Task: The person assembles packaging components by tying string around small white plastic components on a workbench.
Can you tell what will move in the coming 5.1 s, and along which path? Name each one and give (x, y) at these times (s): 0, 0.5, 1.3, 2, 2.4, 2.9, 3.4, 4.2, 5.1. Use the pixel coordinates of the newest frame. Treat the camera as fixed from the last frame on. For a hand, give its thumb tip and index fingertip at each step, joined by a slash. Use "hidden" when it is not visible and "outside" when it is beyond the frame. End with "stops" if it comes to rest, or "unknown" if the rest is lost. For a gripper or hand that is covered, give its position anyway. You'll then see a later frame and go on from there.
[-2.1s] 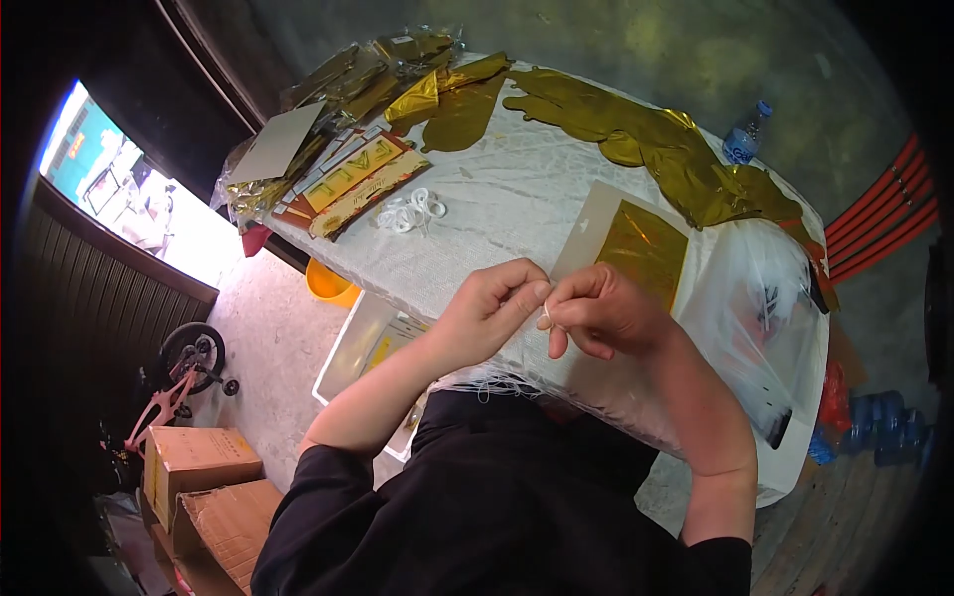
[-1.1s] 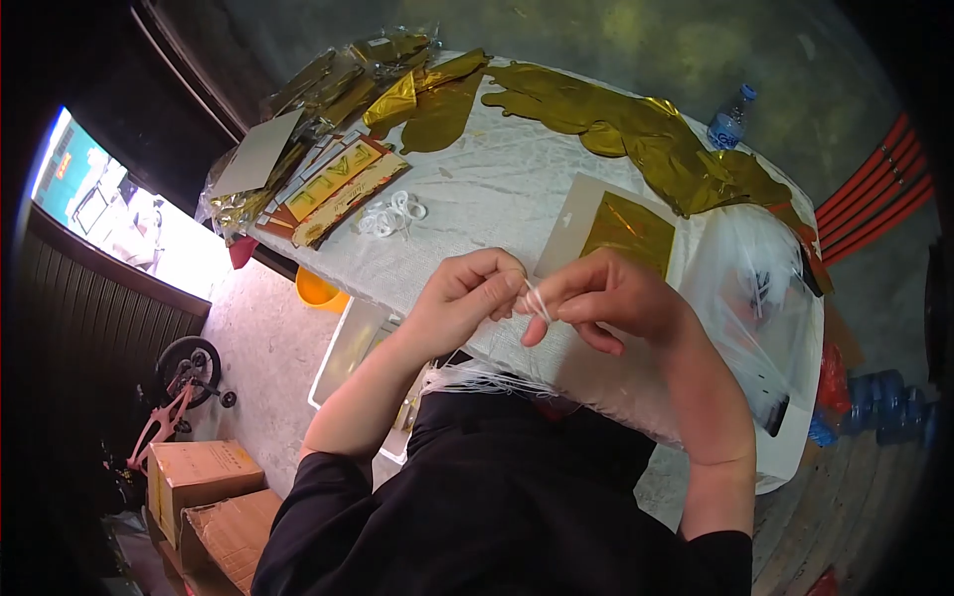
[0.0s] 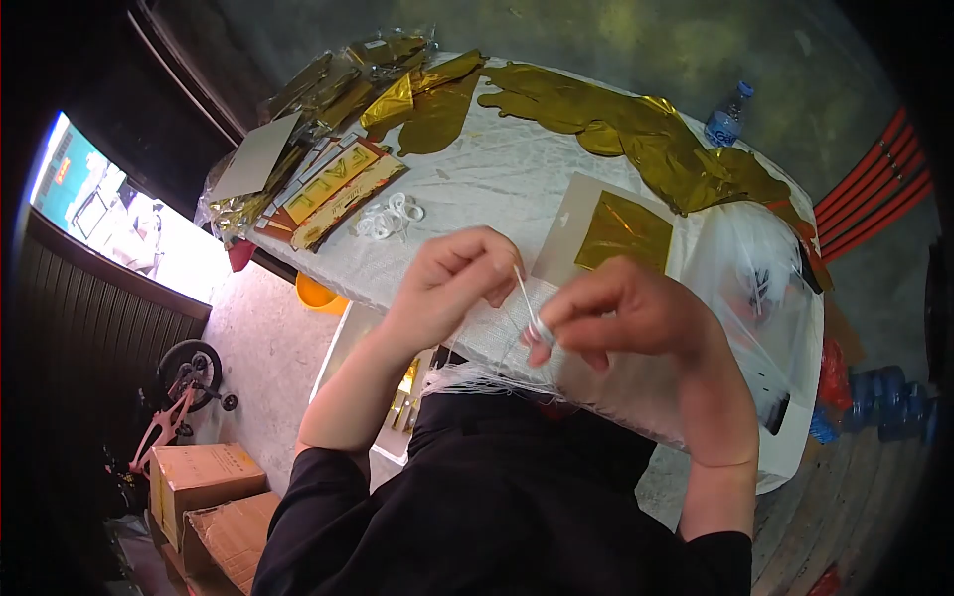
white string: (540, 329) (549, 220) (536, 274) (539, 241) (536, 255) (534, 252) (530, 269) (531, 270) (377, 226)
left hand: (508, 259)/(514, 283) (516, 265)/(522, 285) (517, 256)/(524, 267) (528, 274)/(535, 281) (519, 259)/(533, 273) (500, 249)/(520, 239) (523, 283)/(523, 271) (523, 280)/(522, 275) (371, 240)/(378, 218)
right hand: (566, 325)/(532, 311) (567, 275)/(540, 256) (568, 289)/(529, 274) (568, 248)/(530, 249) (553, 264)/(524, 264) (541, 269)/(522, 261) (542, 271)/(529, 289) (545, 252)/(533, 267) (532, 351)/(536, 340)

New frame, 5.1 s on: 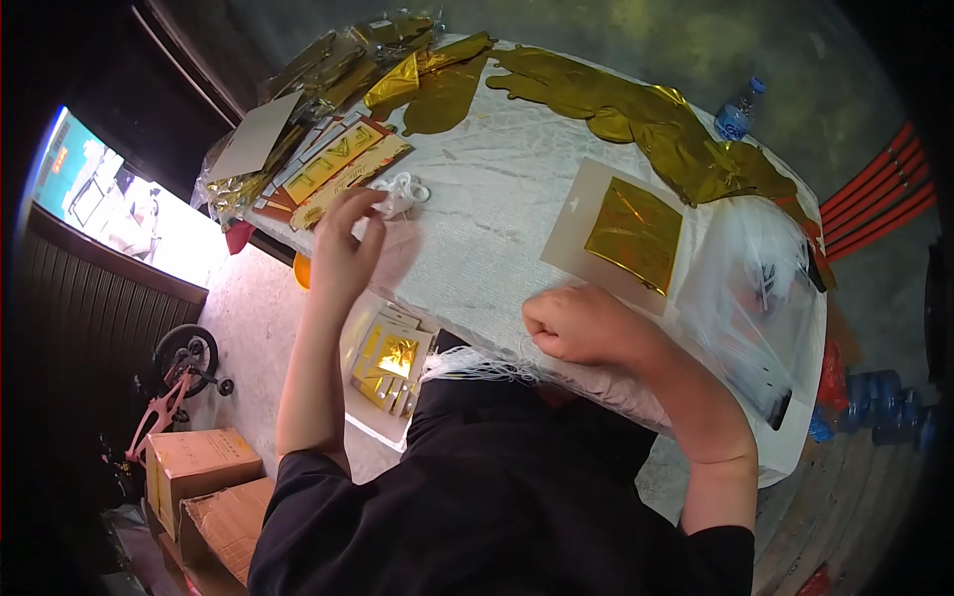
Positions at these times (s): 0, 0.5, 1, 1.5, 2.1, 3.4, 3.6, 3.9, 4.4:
white string: hidden (556, 255) (538, 244) (544, 238) (574, 225) (577, 202) (555, 282) (555, 269) (569, 193)
left hand: (376, 219)/(383, 196) (545, 268)/(571, 277) (531, 243)/(527, 261) (523, 242)/(528, 257) (557, 261)/(559, 291) (545, 238)/(553, 255) (537, 229)/(548, 249) (526, 216)/(538, 239) (544, 228)/(551, 248)
right hand: (541, 338)/(545, 326) (593, 214)/(593, 218) (557, 253)/(548, 251) (565, 249)/(548, 260) (582, 235)/(567, 246) (588, 244)/(562, 237) (581, 275)/(555, 267) (580, 270)/(551, 256) (581, 241)/(552, 222)

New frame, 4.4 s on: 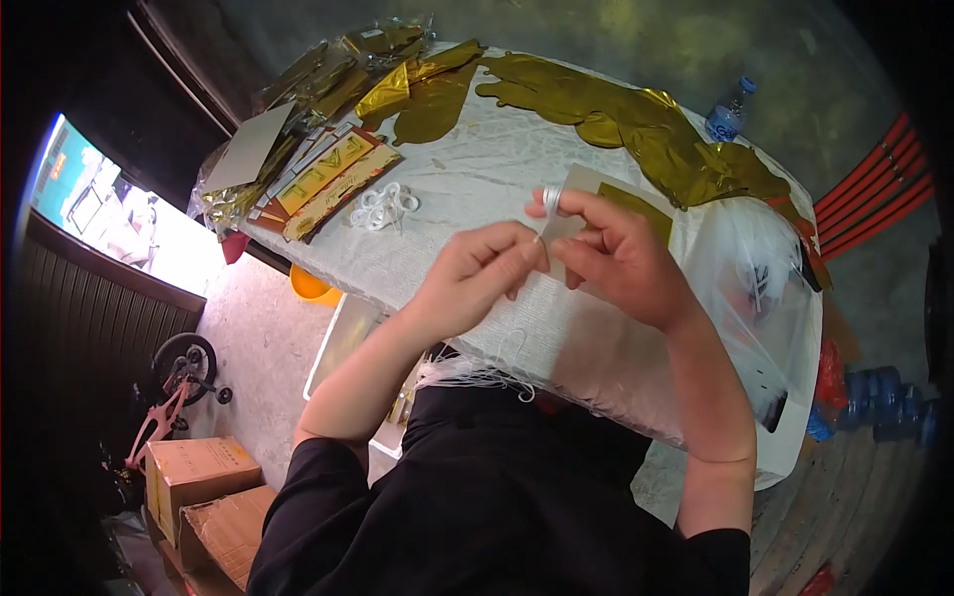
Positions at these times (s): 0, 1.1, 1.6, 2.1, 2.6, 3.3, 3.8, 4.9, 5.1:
white string: (550, 201) (535, 270) (536, 230) (535, 248) (534, 251) (380, 216) hidden hidden hidden
white string: hidden hidden hidden hidden hidden hidden hidden (288, 277) (376, 291)
left hand: (525, 237)/(533, 257) (513, 232)/(522, 250) (527, 262)/(532, 272) (516, 248)/(522, 249) (518, 258)/(528, 246) (392, 232)/(392, 225) (368, 264)/(366, 251) (262, 257)/(280, 255) (369, 256)/(383, 252)
right hand: (562, 249)/(533, 231) (552, 263)/(528, 258) (559, 239)/(527, 243) (540, 258)/(536, 271) (546, 251)/(538, 269) (521, 288)/(522, 288) (516, 340)/(523, 335) (518, 331)/(521, 328) (509, 317)/(513, 319)

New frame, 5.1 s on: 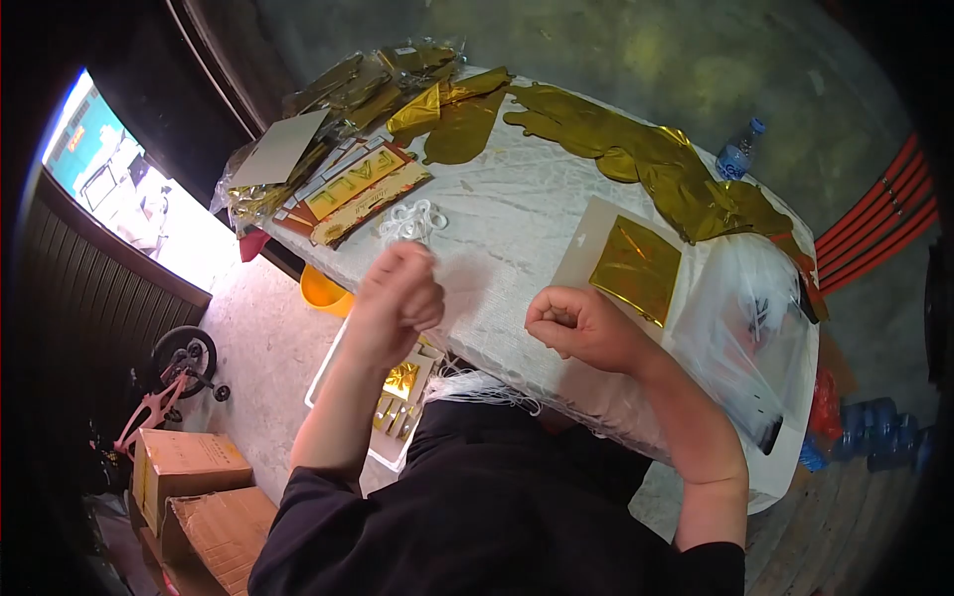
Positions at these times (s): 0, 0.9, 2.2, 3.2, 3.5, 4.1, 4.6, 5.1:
white string: (416, 298) (522, 303) (546, 291) (541, 297) (551, 277) (552, 269) (546, 316) (544, 284)
left hand: (411, 264)/(426, 262) (520, 326)/(521, 332) (533, 321)/(536, 337) (517, 298)/(524, 315) (528, 312)/(529, 330) (540, 313)/(540, 329) (531, 293)/(534, 308) (532, 297)/(535, 309)
right hand: (535, 333)/(538, 335) (562, 294)/(544, 309) (563, 302)/(550, 299) (556, 314)/(538, 318) (563, 291)/(545, 289) (567, 289)/(545, 284) (562, 303)/(538, 313) (570, 276)/(539, 300)

